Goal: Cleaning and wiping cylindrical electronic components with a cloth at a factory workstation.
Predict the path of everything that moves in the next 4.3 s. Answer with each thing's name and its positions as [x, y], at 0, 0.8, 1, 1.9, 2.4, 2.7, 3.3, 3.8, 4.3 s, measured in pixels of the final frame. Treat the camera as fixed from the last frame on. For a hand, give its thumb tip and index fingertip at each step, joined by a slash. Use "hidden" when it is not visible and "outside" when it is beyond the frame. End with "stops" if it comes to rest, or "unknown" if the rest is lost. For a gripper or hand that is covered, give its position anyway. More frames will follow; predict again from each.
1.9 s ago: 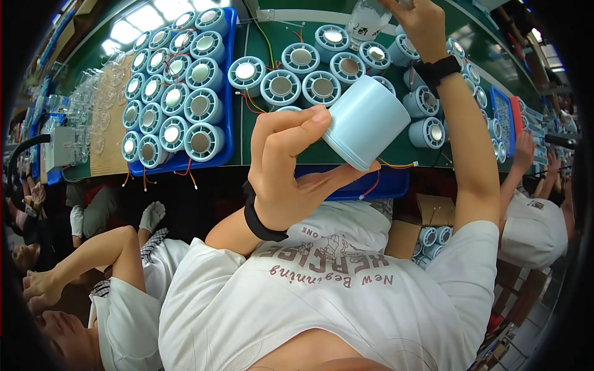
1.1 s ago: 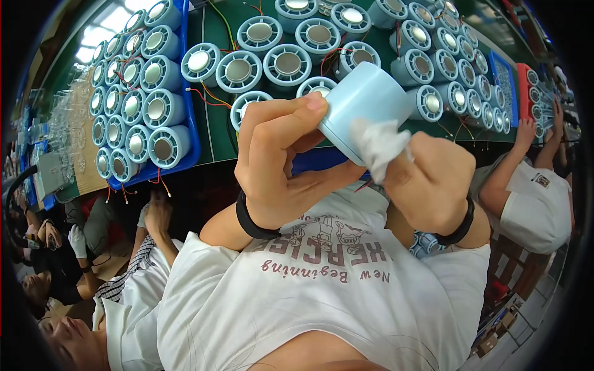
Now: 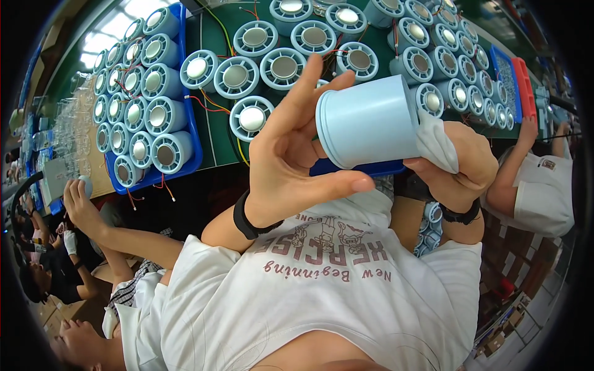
white wiping cloth: [436, 142] [393, 165] [370, 175] [389, 180] [364, 151] [368, 68] outside [454, 24] [394, 161]
light blue cylindrical component: [368, 122] [361, 119] [358, 111] [348, 95] [356, 103] [336, 98] [96, 127] [98, 117] [113, 113]
left hand: [370, 180]/[306, 47] [350, 155]/[271, 101] [350, 154]/[298, 72] [358, 147]/[297, 52] [342, 145]/[289, 76] [316, 133]/[307, 110] [110, 120]/[56, 139] [121, 105]/[81, 109] [383, 164]/[377, 126]
right hand: [401, 161]/[413, 126] [398, 169]/[390, 138] [373, 188]/[356, 167] [413, 203]/[400, 169] [403, 167]/[395, 124] [416, 84]/[404, 43] unknown

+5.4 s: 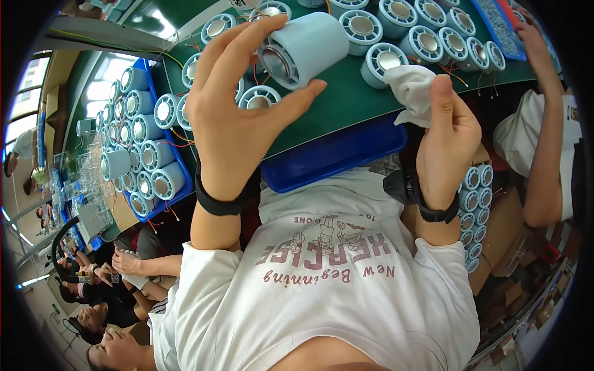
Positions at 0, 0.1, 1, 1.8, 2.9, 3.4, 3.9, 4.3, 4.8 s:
white wiping cloth: [411, 91] [414, 83] [316, 94] [292, 115] [440, 124] [292, 137] [303, 95] [325, 113] [366, 87]
light blue cylindrical component: [306, 49] [317, 59] [309, 100] [313, 95] [286, 116] [270, 102] [316, 111] [287, 90] [214, 106]
left hand: [308, 86]/[280, 26] [324, 108]/[278, 37] [330, 141]/[271, 73] [335, 152]/[259, 76] [325, 180]/[236, 90] [318, 169]/[241, 104] [337, 147]/[284, 96] [326, 132]/[261, 86] [259, 135]/[171, 118]
right hand: [435, 81]/[410, 81] [436, 73]/[414, 68] [345, 114]/[342, 79] [345, 135]/[325, 93] [509, 131]/[466, 63] [294, 190]/[291, 142] [317, 138]/[319, 92] [323, 144]/[331, 96] [401, 47]/[387, 39]

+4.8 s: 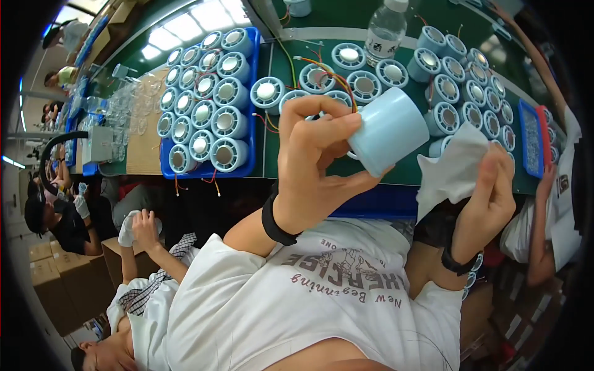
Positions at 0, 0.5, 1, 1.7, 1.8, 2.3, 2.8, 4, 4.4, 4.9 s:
white wiping cloth: [452, 169] [453, 149] [435, 184] [384, 200] [439, 181] [410, 183] [494, 105] [468, 43] [461, 50] [459, 28]
light blue cylindrical component: [388, 131] [392, 170] [402, 166] [397, 170] [393, 177] [384, 169] [170, 120] [196, 96] stops
light blue cylindrical component: hidden hidden hidden hidden hidden hidden [329, 5] [437, 14] [421, 34] [432, 34]
left hand: [382, 164]/[356, 115] [390, 203]/[375, 160] [357, 133]/[404, 172] [356, 138]/[408, 188] [352, 139]/[409, 185] [340, 145]/[396, 187] [191, 134]/[149, 108] [359, 181]/[366, 134] [376, 184]/[387, 143] [374, 207]/[390, 170]
right hand: [484, 157]/[475, 146] [472, 142]/[470, 131] [465, 186]/[475, 162] [432, 186]/[433, 170] [449, 164]/[448, 149] [455, 131]/[454, 112] [511, 66]/[494, 49] [441, 23]/[438, 4] [440, 44]/[416, 23] [447, 43]/[429, 17]

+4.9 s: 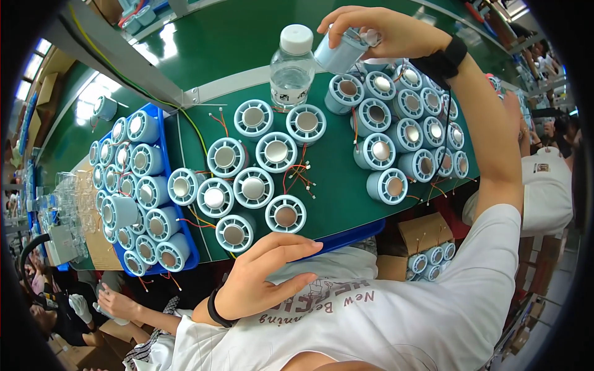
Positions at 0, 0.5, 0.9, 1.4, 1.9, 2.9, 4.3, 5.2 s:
white wiping cloth: [373, 39] [394, 39] [405, 39] [416, 39] [494, 100] [476, 93] [372, 187] [392, 263]
light blue cylindrical component: [340, 51] [347, 61] stops
light blue cylindrical component: hidden [441, 57] [426, 58] stops
light blue cylindrical component: [320, 23] [320, 23] [320, 23] [387, 15] [475, 110] [445, 75] stops
light blue cylindrical component: hidden hidden hidden hidden hidden hidden [327, 211] [345, 258]
clear plastic cover: hidden hidden hidden hidden hidden hidden [322, 205] [342, 253]
left hand: [312, 281]/[317, 248] [316, 279]/[323, 247] [323, 276]/[330, 244] [323, 280]/[331, 249] [339, 295]/[347, 270] [286, 236]/[293, 200] [302, 250]/[286, 198] [346, 258]/[346, 206]
right hand: [360, 63]/[331, 37] [440, 68]/[433, 44] [405, 33]/[407, 23] [384, 26]/[379, 1] [465, 119]/[462, 60] [463, 65]/[459, 40] [355, 217]/[327, 172] [393, 265]/[406, 237]

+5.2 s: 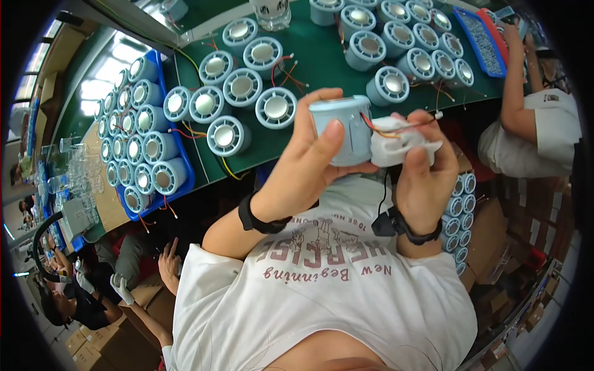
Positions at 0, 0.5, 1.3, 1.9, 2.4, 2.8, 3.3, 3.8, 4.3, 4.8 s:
white wiping cloth: [401, 144] [432, 171] [451, 154] [461, 163] [468, 166] [446, 103] [371, 33] hidden hidden hidden
light blue cylindrical component: [342, 131] [421, 139] [452, 132] [455, 136] [446, 154] [419, 65] [336, 31] [325, 55] stops
clear plastic cover: [340, 133] [416, 143] [450, 134] [453, 137] [440, 155] [343, 113] [207, 126] [100, 158] [110, 158] hidden
left hand: [340, 120]/[340, 89] [433, 145]/[427, 121] [472, 138]/[457, 141] [473, 136]/[464, 140] [442, 171]/[455, 126] [375, 142]/[340, 71] [253, 137]/[198, 98] [112, 138]/[91, 155] [124, 143]/[95, 152] [212, 155]/[192, 96]
right hand: [403, 144]/[411, 113] [426, 171]/[433, 159] [453, 151]/[445, 137] [473, 159]/[466, 147] [453, 159]/[459, 133] [448, 61]/[422, 54] [339, 35]/[355, 14] [361, 9]/outside outside outside

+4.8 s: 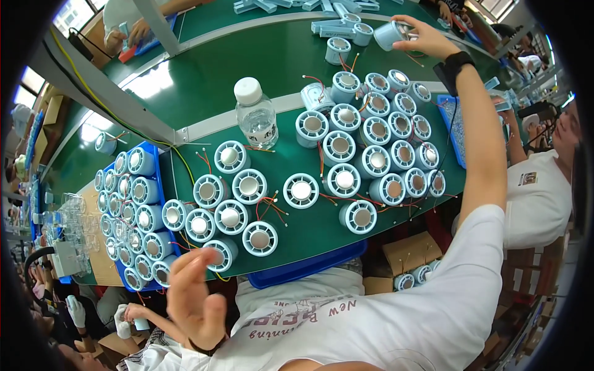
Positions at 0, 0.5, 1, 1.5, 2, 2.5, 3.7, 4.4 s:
white wiping cloth: hidden [413, 192] [421, 216] hidden hidden hidden hidden hidden
light blue cylindrical component: [391, 35] [370, 237] [378, 257] [446, 120] [430, 113] stops
light blue cylindrical component: [338, 50] [338, 50] [338, 50] [338, 50] [338, 50] [404, 41] [444, 161] [443, 133]
left hand: [213, 307]/[193, 255] [348, 247]/[354, 208] [360, 258]/[341, 230] [337, 259]/[326, 233] [334, 261]/[339, 232] [329, 261]/[329, 222] [330, 253]/[332, 210] [291, 212]/[301, 169]
right hand: [399, 51]/[392, 24] [401, 255]/[351, 176] [398, 265]/[373, 185] [440, 126]/[439, 100] [401, 55]/[405, 43] [401, 53]/[400, 31] [446, 147]/[451, 119] [468, 128]/[478, 116]

